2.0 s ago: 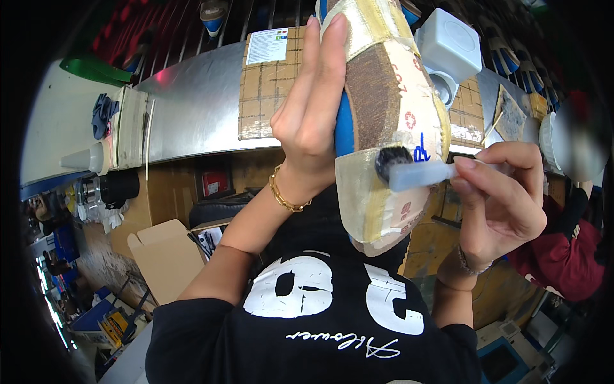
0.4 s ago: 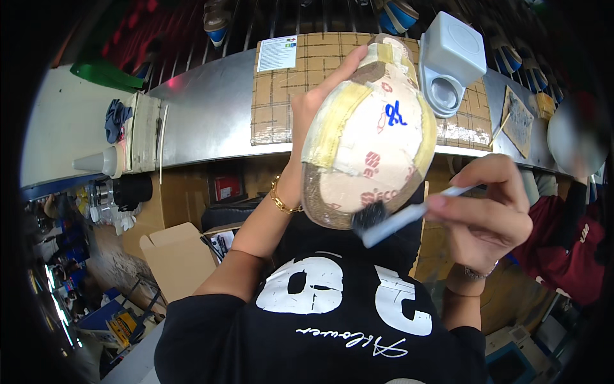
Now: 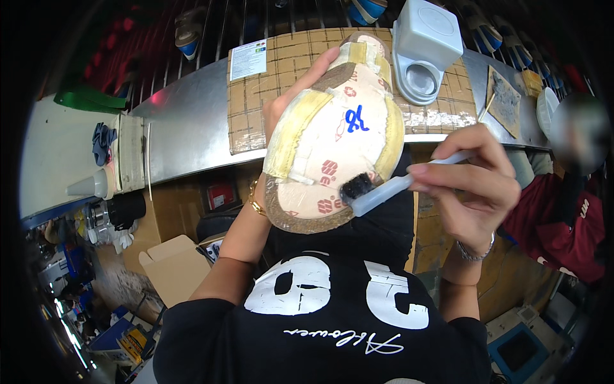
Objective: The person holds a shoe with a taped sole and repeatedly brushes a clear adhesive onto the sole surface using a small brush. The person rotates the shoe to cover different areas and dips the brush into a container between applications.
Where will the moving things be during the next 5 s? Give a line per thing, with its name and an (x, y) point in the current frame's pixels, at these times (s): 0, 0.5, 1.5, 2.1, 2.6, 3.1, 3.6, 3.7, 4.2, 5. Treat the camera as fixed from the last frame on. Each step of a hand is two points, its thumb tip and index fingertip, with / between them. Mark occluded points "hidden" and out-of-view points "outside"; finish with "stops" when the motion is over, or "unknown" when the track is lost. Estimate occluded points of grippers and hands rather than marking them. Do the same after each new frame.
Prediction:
small glue brush with translucent handle: (393, 188) (482, 121) (461, 75) (448, 116) (438, 158) (425, 72) (406, 105) (411, 106) (411, 152) (402, 214)
cream sandal on blue last, blue mark on sole: (338, 134) (292, 105) (372, 133) (402, 133) (397, 140) (376, 142) (364, 131) (365, 132) (363, 138) (347, 127)
left hand: (350, 109)/(331, 54) (284, 121)/(281, 80) (321, 80)/(377, 91) (352, 137)/(402, 119) (334, 107)/(420, 112) (269, 62)/(394, 64) (273, 51)/(373, 47) (273, 50)/(373, 46) (265, 54)/(389, 57) (226, 55)/(362, 42)
right hand: (413, 179)/(413, 162) (475, 127)/(470, 110) (476, 94)/(486, 76) (475, 124)/(486, 101) (462, 158)/(471, 132) (460, 87)/(456, 67) (443, 133)/(451, 109) (446, 129)/(452, 108) (438, 149)/(437, 129) (431, 213)/(425, 183)

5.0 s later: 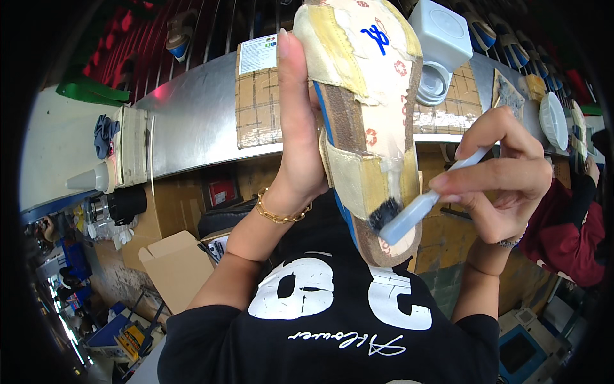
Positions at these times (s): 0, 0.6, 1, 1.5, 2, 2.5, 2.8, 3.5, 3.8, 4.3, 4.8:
small glue brush with translucent handle: (418, 208) (412, 164) (413, 160) (400, 220) (408, 226) (400, 208) (389, 226) (453, 97) (422, 97) (428, 97) (459, 93)
cream sandal on blue last, blue mark on sole: (366, 120) (292, 91) (296, 88) (339, 103) (368, 125) (377, 130) (353, 103) (232, 8) stops
cream sandal on blue last: (342, 5) (342, 5) (342, 5) (342, 5) (342, 5) (342, 5) (342, 5) (342, 5) (342, 5) outside (307, 23)
left hand: (249, 39)/(381, 37) (169, 87)/(246, 18) (169, 87)/(241, 19) (246, 24)/(344, 17) (318, 13)/(405, 32) (325, 16)/(412, 37) (291, 32)/(365, 38) (208, 8)/(243, 6) (216, 13)/(243, 11) (339, 5)/outside (221, 34)/(269, 21)
right hand: (446, 207)/(442, 178) (429, 173)/(435, 149) (430, 170)/(431, 146) (420, 210)/(418, 189) (435, 198)/(428, 188) (418, 208)/(417, 189) (413, 212)/(408, 194) (454, 105)/(456, 96) (428, 104)/(429, 92) (428, 108)/(423, 93) (471, 105)/(472, 93)

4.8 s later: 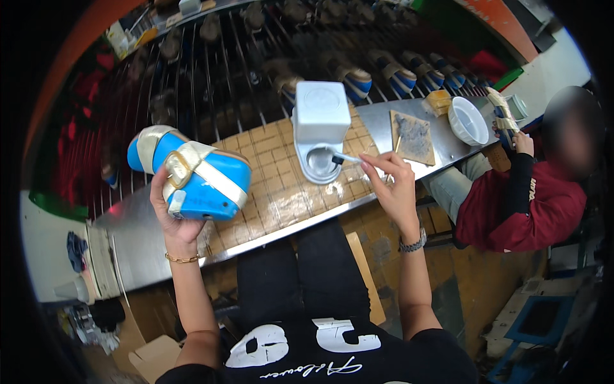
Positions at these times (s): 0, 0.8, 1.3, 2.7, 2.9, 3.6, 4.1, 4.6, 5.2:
small glue brush with translucent handle: (352, 159) (340, 168) (322, 206) (313, 192) (311, 227) (320, 260) (308, 290) (288, 254) (298, 269)
cream sandal on blue last: (192, 175) (227, 244) (293, 237) (284, 234) (269, 231) (273, 236) (272, 238) (250, 235) (252, 236)
left hand: (147, 171)/(181, 149) (262, 230)/(193, 193) (295, 235)/(241, 197) (255, 221)/(232, 188) (234, 216)/(210, 184) (231, 221)/(189, 188) (250, 214)/(191, 188) (246, 199)/(186, 181) (247, 198)/(192, 176)
right hand: (365, 166)/(364, 154) (350, 170)/(348, 173) (343, 206)/(338, 190) (343, 199)/(334, 182) (338, 226)/(331, 207) (338, 253)/(332, 234) (326, 263)/(318, 248) (311, 252)/(302, 238) (316, 268)/(309, 248)

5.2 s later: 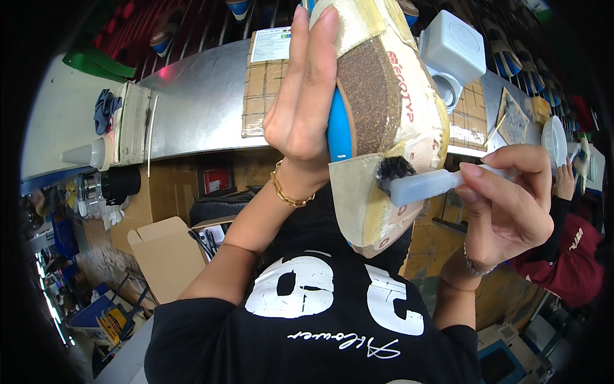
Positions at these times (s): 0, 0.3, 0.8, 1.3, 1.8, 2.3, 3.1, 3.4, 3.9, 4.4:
small glue brush with translucent handle: (432, 183) (425, 206) (418, 251) (412, 235) (393, 218) (409, 226) (468, 103) (450, 99) (499, 89) (470, 88)
cream sandal on blue last: (384, 120) (387, 128) (387, 141) (374, 118) (362, 128) (350, 133) (316, 89) (303, 104) (375, 127) (422, 134)
left hand: (381, 79)/(330, 21) (382, 83)/(338, 24) (379, 92)/(340, 29) (362, 86)/(327, 24) (377, 97)/(358, 41) (363, 91)/(355, 49) (283, 91)/(285, 64) (243, 46)/(349, 45) (315, 69)/(381, 85) (389, 118)/(420, 125)
right hand: (449, 191)/(465, 164) (441, 210)/(458, 185) (442, 242)/(456, 220) (427, 229)/(437, 210) (424, 216)/(425, 197) (429, 214)/(435, 197) (480, 116)/(481, 107) (465, 106)/(466, 103) (510, 109)/(518, 96) (496, 116)/(507, 97)

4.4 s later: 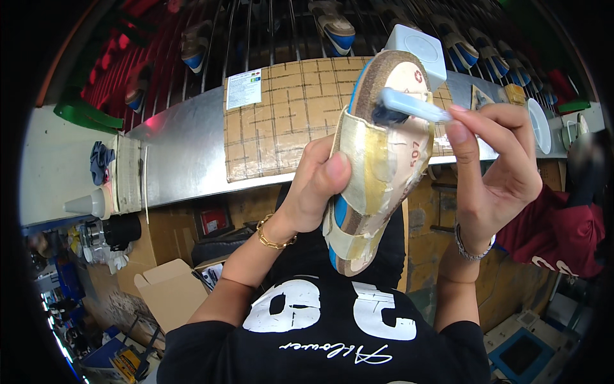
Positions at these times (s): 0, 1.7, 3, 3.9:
small glue brush with translucent handle: (417, 108) (385, 150) (388, 203) (396, 197)
cream sandal on blue last: (379, 161) (350, 163) (340, 169) (341, 169)
left hand: (336, 158)/(383, 150) (260, 101)/(361, 94) (245, 98)/(344, 83) (240, 99)/(332, 79)
right hand: (448, 127)/(455, 107) (413, 161)/(415, 144) (418, 196)/(412, 174) (418, 196)/(417, 170)

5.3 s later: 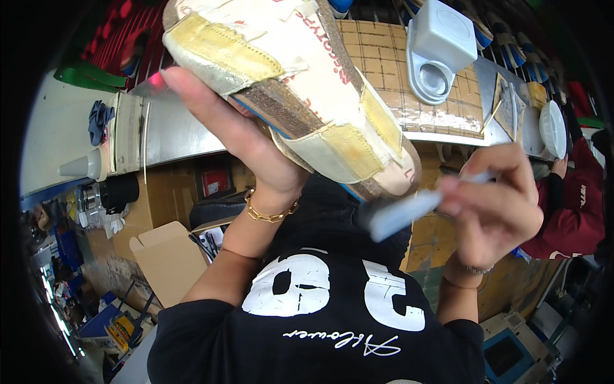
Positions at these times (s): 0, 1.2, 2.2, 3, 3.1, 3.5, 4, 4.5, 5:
small glue brush with translucent handle: (411, 210) (396, 226) (404, 99) (438, 109) (446, 113) (436, 108) (442, 86) (451, 95) (486, 72)
cream sandal on blue last: (296, 96) (376, 135) (396, 82) outside outside stops
cream sandal on blue last: outside outside outside outside outside outside (319, 45) (317, 68) (372, 128)
left hand: (216, 101)/(197, 38) (296, 11)/(373, 17) (279, 16)/(370, 26) (194, 15)/(233, 9) (216, 6)/(250, 4) outside (214, 44)/(306, 21) (206, 114)/(280, 13) (381, 127)/(335, 63)
right hand: (436, 207)/(445, 172) (417, 211)/(417, 191) (442, 108)/(442, 91) (450, 117)/(450, 109) (451, 121)/(450, 112) (440, 116)/(436, 103) (458, 100)/(459, 93) (462, 102)/(461, 101) (496, 95)/(504, 83)

